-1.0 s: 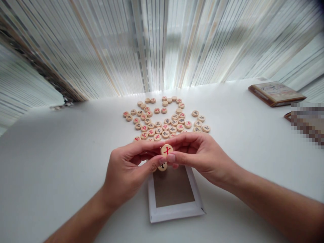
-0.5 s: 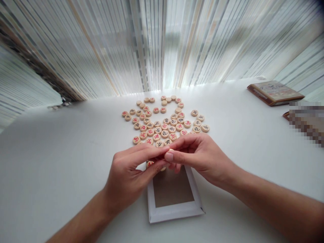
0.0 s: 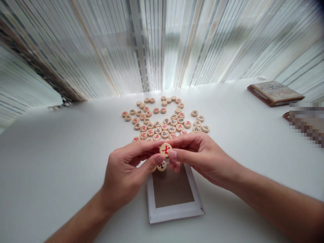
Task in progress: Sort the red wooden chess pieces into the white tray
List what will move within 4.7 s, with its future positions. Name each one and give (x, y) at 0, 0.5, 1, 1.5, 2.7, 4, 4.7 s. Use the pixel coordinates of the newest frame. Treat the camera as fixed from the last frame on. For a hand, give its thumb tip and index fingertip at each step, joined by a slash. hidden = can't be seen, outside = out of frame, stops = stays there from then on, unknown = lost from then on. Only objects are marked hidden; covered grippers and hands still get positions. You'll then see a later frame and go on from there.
left hand: (164, 156)/(167, 142) (163, 159)/(171, 145) (165, 161)/(175, 147) (167, 162)/(172, 146) (167, 160)/(171, 146) (164, 162)/(172, 145) (161, 156)/(166, 148)
right hand: (167, 161)/(158, 145) (165, 171)/(161, 153) (163, 164)/(169, 160) (163, 162)/(167, 160) (165, 164)/(160, 157) (166, 172)/(164, 155) (160, 169)/(164, 157)

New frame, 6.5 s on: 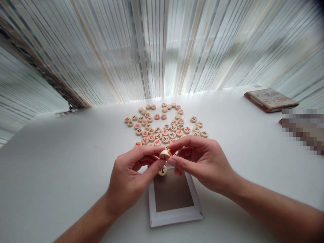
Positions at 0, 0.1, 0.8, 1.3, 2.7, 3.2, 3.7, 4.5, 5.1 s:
round wooden chess piece with red 士 character: (165, 155) (165, 155) (166, 155) (168, 154) (166, 154) (170, 161) stops
left hand: (165, 163)/(167, 150) (164, 162)/(168, 150) (166, 160)/(168, 150) (166, 161)/(166, 149) (167, 160)/(167, 147) (170, 168)/(173, 153) (170, 167)/(173, 154) (168, 167)/(176, 153) (170, 170)/(175, 154)
right hand: (165, 169)/(168, 152) (165, 168)/(169, 155) (171, 162)/(172, 164) (168, 154)/(162, 145) (167, 156)/(170, 157) (167, 159)/(173, 167) (166, 163)/(172, 166) (165, 174)/(171, 165) (165, 174)/(172, 166)

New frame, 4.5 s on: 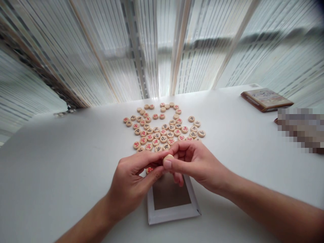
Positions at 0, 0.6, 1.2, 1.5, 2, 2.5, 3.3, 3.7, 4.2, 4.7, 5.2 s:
round wooden chess piece with red 士 character: (168, 160) (167, 161) (164, 155) (163, 154) (164, 157) (164, 156) (171, 169) stops
left hand: (165, 166)/(173, 153) (167, 168)/(172, 153) (163, 159)/(166, 148) (163, 158)/(164, 151) (164, 162)/(163, 153) (168, 167)/(160, 152) (154, 153)/(158, 154) (162, 175)/(166, 163) (160, 172)/(167, 164) (159, 173)/(165, 166) (159, 173)/(164, 161)
right hand: (161, 172)/(168, 163) (161, 173)/(168, 164) (166, 157)/(161, 153) (161, 165)/(162, 158) (171, 158)/(159, 158) (165, 166)/(157, 159) (178, 173)/(171, 175) (173, 172)/(175, 175) (173, 171)/(175, 174) (172, 170)/(174, 172) (172, 165)/(175, 166)

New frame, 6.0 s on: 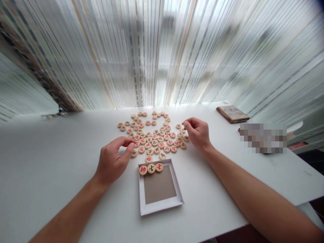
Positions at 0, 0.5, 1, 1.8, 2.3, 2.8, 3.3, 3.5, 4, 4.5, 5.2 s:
round wooden chess piece with red 士 character: (142, 125) (142, 125) (142, 125) (142, 125) (142, 125) (142, 125) (144, 125) (148, 137) (147, 141) (148, 141) (149, 142)
left hand: (133, 143)/(134, 144) (132, 142)/(134, 143) (129, 141)/(130, 142) (130, 142)/(131, 143) (140, 134)/(141, 131) (143, 125)/(142, 125) (149, 124)/(148, 127) (152, 131)/(146, 139) (150, 141)/(148, 147) (151, 144)/(150, 145) (151, 144)/(152, 142)
right hand: (184, 122)/(183, 127) (178, 128)/(176, 130) (176, 129)/(175, 132) (175, 129)/(174, 134) (172, 133)/(171, 139) (172, 134)/(173, 141) (165, 137)/(167, 144) (154, 134)/(152, 140) (145, 146)/(147, 143) (147, 145)/(148, 142) (146, 148)/(147, 142)

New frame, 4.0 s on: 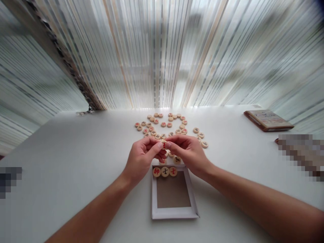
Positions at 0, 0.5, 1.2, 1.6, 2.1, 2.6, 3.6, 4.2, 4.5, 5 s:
round wooden chess piece with red 士 character: (164, 143) (166, 144) (166, 145) (165, 144) (165, 145) (165, 145) (170, 148) (167, 145) (169, 146) (169, 147)
left hand: (166, 143)/(163, 149) (168, 146)/(167, 148) (167, 146)/(168, 145) (165, 144)/(168, 143) (166, 147)/(167, 139) (166, 149)/(168, 139) (171, 156)/(173, 143) (170, 153)/(169, 140) (170, 153)/(171, 142) (171, 156)/(172, 143)
right hand: (162, 148)/(163, 145) (164, 147)/(164, 144) (162, 150)/(163, 144) (163, 146)/(162, 147) (166, 140)/(169, 152) (166, 144)/(165, 149) (161, 156)/(165, 150) (166, 145)/(166, 151) (165, 154)/(166, 149) (167, 144)/(168, 154)

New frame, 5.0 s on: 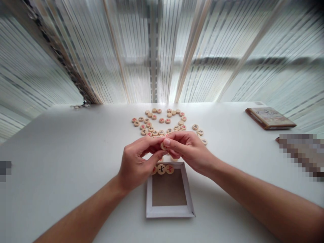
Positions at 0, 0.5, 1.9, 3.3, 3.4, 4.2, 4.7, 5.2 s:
round wooden chess piece with red 士 character: (165, 145) (166, 145) (172, 148) (171, 150) (171, 150) (173, 150) (172, 152) (173, 153)
left hand: (168, 153)/(169, 141) (165, 151)/(168, 141) (171, 154)/(171, 146) (175, 157)/(174, 145) (175, 157)/(175, 144) (173, 154)/(178, 146) (172, 153)/(176, 147) (176, 161)/(178, 147)
right hand: (163, 141)/(165, 151) (159, 155)/(164, 149) (174, 154)/(172, 147) (173, 159)/(171, 146) (173, 155)/(170, 145) (173, 158)/(172, 148) (171, 157)/(174, 151) (174, 154)/(174, 150)

